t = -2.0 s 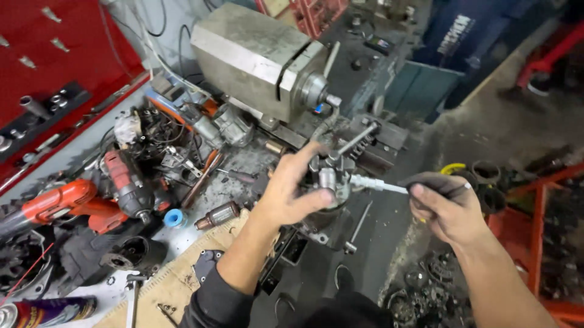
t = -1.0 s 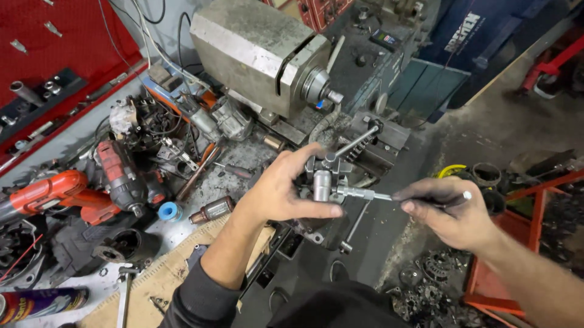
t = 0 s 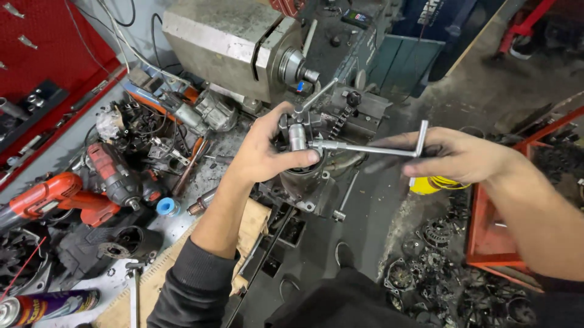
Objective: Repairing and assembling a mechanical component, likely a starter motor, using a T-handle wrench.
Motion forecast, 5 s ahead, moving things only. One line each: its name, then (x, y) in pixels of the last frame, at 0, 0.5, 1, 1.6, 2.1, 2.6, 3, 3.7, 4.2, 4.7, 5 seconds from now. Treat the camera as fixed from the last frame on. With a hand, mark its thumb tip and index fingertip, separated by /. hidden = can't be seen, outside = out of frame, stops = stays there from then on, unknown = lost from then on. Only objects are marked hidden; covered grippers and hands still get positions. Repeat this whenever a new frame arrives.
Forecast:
T-handle socket wrench: (376, 149) (377, 131) (369, 135) (397, 84) (336, 87) (399, 121) (355, 170) (345, 163) (353, 168) (330, 182) (342, 176)
left hand: (313, 160)/(304, 124) (313, 160)/(305, 122) (322, 157)/(306, 126) (308, 156)/(306, 118) (305, 149)/(302, 124) (302, 156)/(292, 120) (305, 157)/(296, 117) (304, 156)/(296, 129) (302, 156)/(287, 124) (303, 152)/(287, 110) (301, 156)/(284, 112)
right hand: (413, 173)/(382, 150) (398, 138)/(388, 117) (389, 141)/(381, 128) (388, 87)/(381, 75) (329, 83)/(325, 80) (434, 69)/(445, 60) (327, 118)/(328, 113) (316, 128)/(313, 104) (319, 141)/(314, 112) (320, 151)/(316, 144) (324, 137)/(321, 131)

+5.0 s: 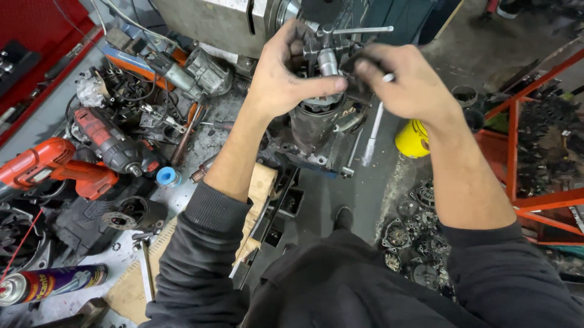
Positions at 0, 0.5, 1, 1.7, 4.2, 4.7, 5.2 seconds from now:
T-handle socket wrench: (379, 115) (404, 124) (420, 84) (392, 99) hidden hidden hidden
metal puller with sliding crossbar: (327, 49) (328, 47) (332, 53) (332, 52) hidden (325, 69) (324, 65)
left hand: (339, 89)/(322, 35) (341, 86)/(330, 43) (342, 92)/(326, 38) (343, 89)/(332, 48) (333, 79)/(328, 70) (336, 84)/(323, 66) (336, 94)/(321, 59)
right hand: (361, 70)/(355, 65) (393, 68)/(416, 104) (411, 112)/(413, 114) (399, 123)/(397, 98) unknown

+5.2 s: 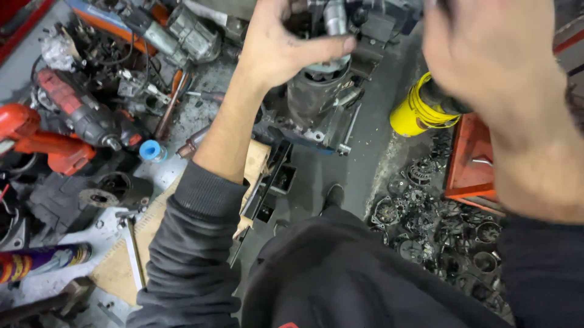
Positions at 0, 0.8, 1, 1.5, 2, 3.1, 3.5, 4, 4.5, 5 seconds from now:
T-handle socket wrench: hidden (378, 122) (380, 99) (406, 96) (431, 70) (389, 78) (392, 69) (423, 89) (334, 219) (383, 15)
metal puller with sliding crossbar: (334, 11) (352, 22) (356, 25) (346, 13) (345, 10) (344, 16) (344, 11) (340, 9) (346, 9) (342, 16)
left hand: (346, 49)/(330, 2) (362, 43)/(360, 30) (367, 43)/(356, 27) (361, 52)/(349, 13) (358, 56)/outside (358, 59)/(348, 6) (357, 60)/outside (353, 56)/outside (358, 58)/(353, 1) (333, 66)/(342, 6)

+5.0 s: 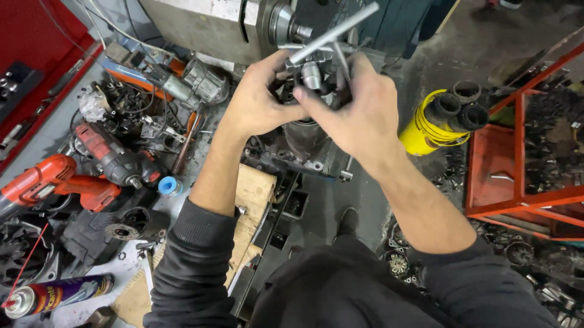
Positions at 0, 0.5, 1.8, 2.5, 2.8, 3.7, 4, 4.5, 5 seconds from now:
T-handle socket wrench: (343, 64) (356, 81) (372, 86) (381, 79) (393, 83) (300, 82) (300, 81) (418, 49) (394, 69)
left hand: (308, 106)/(309, 59) (305, 86)/(299, 57) (303, 83)/(301, 50) (306, 83)/(301, 46) (305, 84)/(300, 47) (298, 86)/(301, 39) (297, 85)/(294, 66) (319, 92)/(298, 45) (319, 94)/(303, 53)
right hand: (303, 99)/(340, 84) (364, 88)/(348, 92) (378, 103)/(371, 89) (383, 94)/(392, 69) (375, 103)/(391, 77) (301, 85)/(317, 65) (298, 88)/(311, 68) (359, 54)/(355, 57) (486, 18)/(459, 51)

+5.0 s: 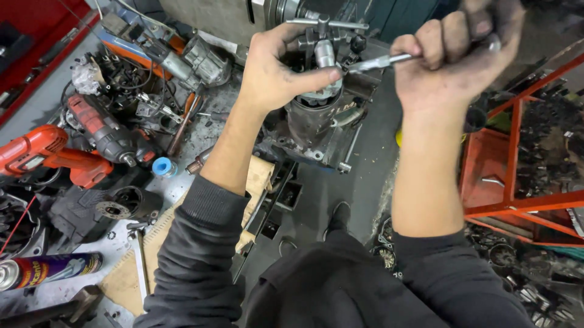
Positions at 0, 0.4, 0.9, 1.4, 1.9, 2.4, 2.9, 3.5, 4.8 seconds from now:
T-handle socket wrench: (412, 56) (392, 59) (397, 57) (388, 67) (393, 42) (448, 2) outside hidden (395, 43)
metal puller with sliding crossbar: (324, 43) (322, 40) (329, 35) (327, 36) (329, 43) (328, 44) (332, 38) (330, 45) (322, 30)
left hand: (332, 77)/(320, 33) (330, 77)/(320, 29) (340, 70)/(329, 29) (340, 64)/(327, 29) (336, 80)/(327, 33) (338, 79)/(329, 33) (341, 73)/(334, 32) (339, 71)/(330, 34) (333, 63)/(325, 17)
right hand: (516, 7)/(482, 41) (464, 21)/(449, 51) (428, 61)/(407, 51) (402, 66)/(398, 57) (416, 44)/(389, 38) (429, 13)/outside (351, 22)/(361, 9) (387, 38)/(310, 29) (397, 7)/outside

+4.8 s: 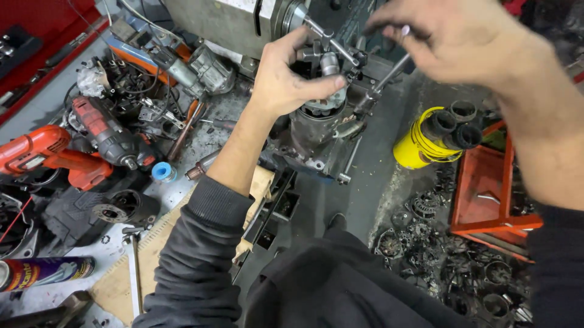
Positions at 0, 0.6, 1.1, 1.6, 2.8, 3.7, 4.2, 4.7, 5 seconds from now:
T-handle socket wrench: (396, 69) (360, 109) (356, 109) (358, 74) (347, 94) (360, 70) (447, 110) (399, 104) (394, 106)
metal puller with sliding crossbar: (328, 54) (327, 59) (330, 58) (330, 59) (328, 59) (336, 57) (337, 64) (335, 68) (333, 72)
left hand: (336, 85)/(331, 42) (337, 87)/(328, 49) (340, 88)/(323, 48) (339, 88)/(327, 57) (340, 89)/(327, 51) (341, 86)/(329, 53) (342, 94)/(333, 57) (340, 99)/(327, 67) (337, 101)/(330, 62)
right hand: (398, 37)/(375, 23) (345, 85)/(350, 58) (346, 84)/(350, 50) (348, 74)/(356, 48) (348, 45)/(334, 37) (324, 27)/(334, 39) (476, 125)/(456, 100) (425, 122)/(406, 98) (415, 118)/(402, 99)

